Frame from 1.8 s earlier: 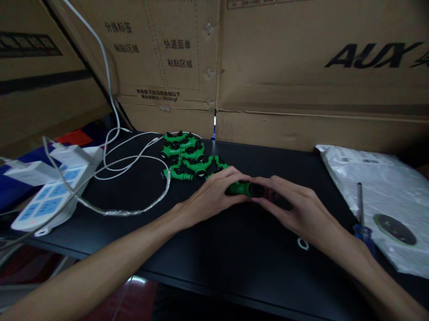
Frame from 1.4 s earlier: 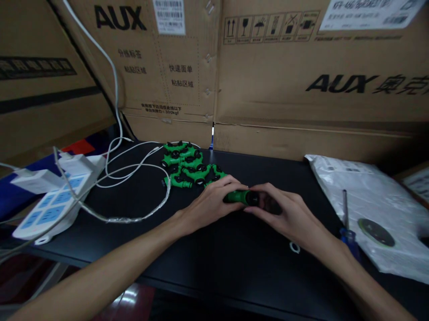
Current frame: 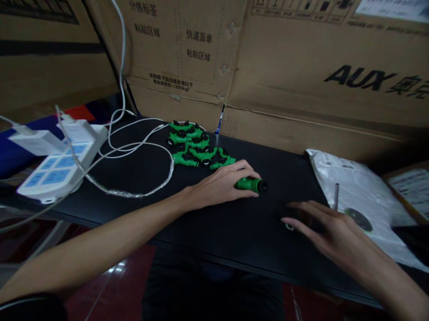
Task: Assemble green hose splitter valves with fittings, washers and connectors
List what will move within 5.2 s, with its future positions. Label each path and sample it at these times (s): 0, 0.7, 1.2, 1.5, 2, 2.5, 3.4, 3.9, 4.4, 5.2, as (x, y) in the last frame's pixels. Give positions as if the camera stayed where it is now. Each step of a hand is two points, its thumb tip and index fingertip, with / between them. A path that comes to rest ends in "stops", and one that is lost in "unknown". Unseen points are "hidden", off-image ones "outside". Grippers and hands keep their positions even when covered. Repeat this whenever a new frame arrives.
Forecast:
green hose splitter valve: (247, 184) (240, 179) (241, 176) (241, 177) (241, 178) (241, 175) (239, 175) (241, 176) (239, 173) (241, 178)
white ring washer: (290, 226) (253, 180) (252, 178) (252, 178) (252, 179) (252, 175) (251, 176) (252, 177) (254, 171) (254, 178)
left hand: (256, 196)/(261, 182) (253, 191)/(254, 178) (250, 187)/(252, 175) (249, 186)/(252, 176) (245, 185)/(250, 177) (248, 183)/(252, 173) (245, 182)/(250, 172) (247, 184)/(251, 173) (247, 181)/(248, 172) (251, 187)/(250, 176)
right hand: (285, 219)/(281, 208) (256, 178)/(261, 178) (259, 175)/(257, 176) (256, 176)/(257, 177) (255, 177)/(259, 182) (265, 174)/(262, 175) (255, 188)/(248, 178) (254, 187)/(249, 181) (256, 187)/(253, 174) (260, 182)/(254, 180)

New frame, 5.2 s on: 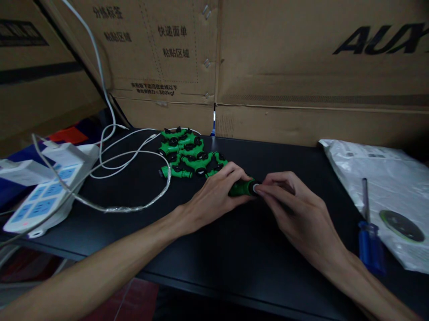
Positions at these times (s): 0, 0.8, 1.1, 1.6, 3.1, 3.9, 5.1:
green hose splitter valve: (241, 188) (242, 186) (247, 185) (254, 176) (252, 178) (254, 180) (253, 183)
left hand: (254, 198)/(251, 184) (253, 196)/(252, 183) (258, 195)/(255, 179) (253, 193)/(249, 178) (251, 186)/(247, 189) (256, 188)/(248, 190) (251, 190)/(248, 190)
right hand: (263, 193)/(255, 192) (258, 187)/(249, 180) (261, 185)/(252, 172) (260, 191)/(250, 172) (253, 198)/(248, 176) (256, 199)/(251, 180) (256, 203)/(249, 181)

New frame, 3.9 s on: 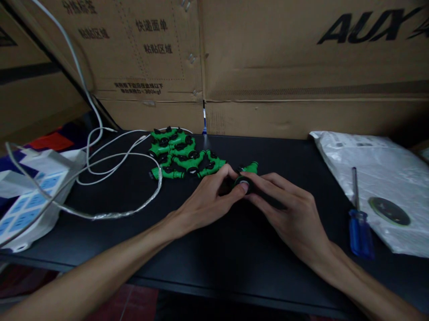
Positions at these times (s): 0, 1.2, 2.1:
green hose splitter valve: (243, 177) (242, 180) (226, 210)
left hand: (246, 185)/(239, 188) (242, 187)/(239, 188) (177, 179)/(200, 205)
right hand: (247, 196)/(241, 177) (247, 200)/(239, 179) (247, 233)/(251, 237)

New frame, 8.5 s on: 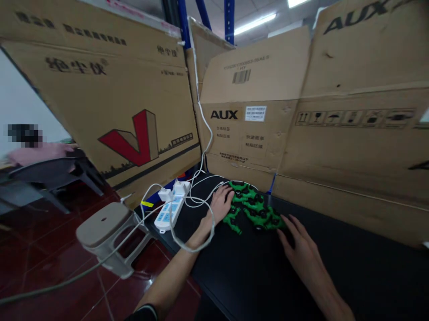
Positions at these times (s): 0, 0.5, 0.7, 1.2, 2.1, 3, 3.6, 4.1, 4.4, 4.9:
green hose splitter valve: (232, 218) (236, 224) (237, 222) (221, 209) stops
green hose splitter valve: (271, 220) (270, 226) (262, 228) (268, 226) (275, 214) (299, 255) (304, 269) (307, 258) (306, 261) (303, 265)
left hand: (233, 193)/(234, 190) (245, 205)/(246, 202) (241, 201)/(243, 201) (265, 219)/(269, 208) (271, 225)/(272, 208) (304, 245)/(304, 232) (304, 248)/(297, 249) (298, 239)/(300, 237) (297, 241)/(298, 241) (299, 243)/(302, 244)
right hand: (284, 230)/(283, 218) (277, 234)/(278, 225) (269, 236)/(270, 225) (277, 226)/(278, 223) (288, 225)/(293, 218) (308, 277)/(310, 266) (312, 287)/(307, 267) (319, 274)/(315, 258) (316, 274)/(312, 259) (312, 280)/(309, 261)

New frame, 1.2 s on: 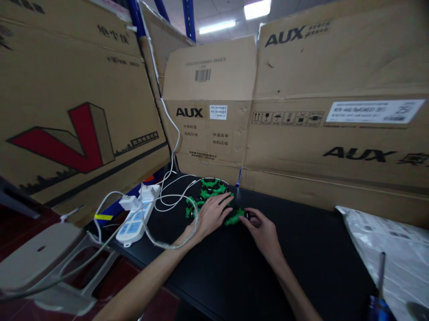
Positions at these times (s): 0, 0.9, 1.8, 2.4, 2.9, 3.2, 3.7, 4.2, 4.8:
green hose splitter valve: (235, 216) (239, 204) (258, 235) (262, 245) (264, 236) (263, 238) (261, 242) (258, 238) (272, 229)
left hand: (231, 210)/(235, 200) (236, 214)/(237, 199) (261, 225)/(261, 214) (261, 228)/(257, 230) (257, 221)/(259, 219) (257, 223)/(257, 223) (258, 225)/(261, 225) (255, 221)/(260, 219) (259, 224)/(258, 224)
right hand: (242, 214)/(244, 211) (249, 211)/(253, 205) (265, 251)/(266, 242) (268, 258)/(265, 243) (272, 246)/(270, 234) (270, 247)/(268, 235) (267, 253)/(266, 238) (266, 258)/(266, 237) (279, 233)/(282, 223)

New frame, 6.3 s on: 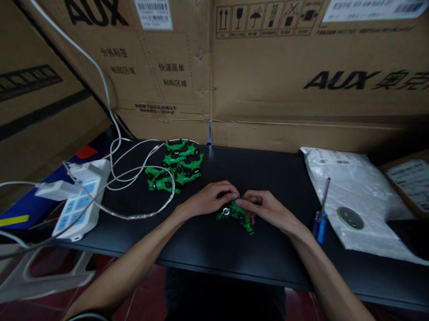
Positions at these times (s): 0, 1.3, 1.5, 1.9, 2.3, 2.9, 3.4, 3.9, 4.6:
blue-handled screwdriver: (322, 212) (363, 207) (376, 193) (405, 240) (279, 199) (284, 199) (278, 220) (267, 262) (272, 218)
green hose splitter valve: (236, 212) (236, 220) (240, 220) (248, 224) (250, 231) (251, 228) (251, 228) (250, 227) (248, 221)
left hand: (237, 196)/(240, 199) (230, 227)/(233, 215) (235, 224)/(238, 215) (241, 225)/(245, 216) (242, 236)/(246, 224) (244, 234)/(244, 223) (243, 234)/(243, 224) (243, 232)/(242, 221) (241, 228)/(239, 219)
right hand: (236, 204)/(241, 209) (356, 231)/(350, 241) (403, 226)/(394, 241) (420, 172)/(411, 175) (361, 120)/(286, 185) unknown

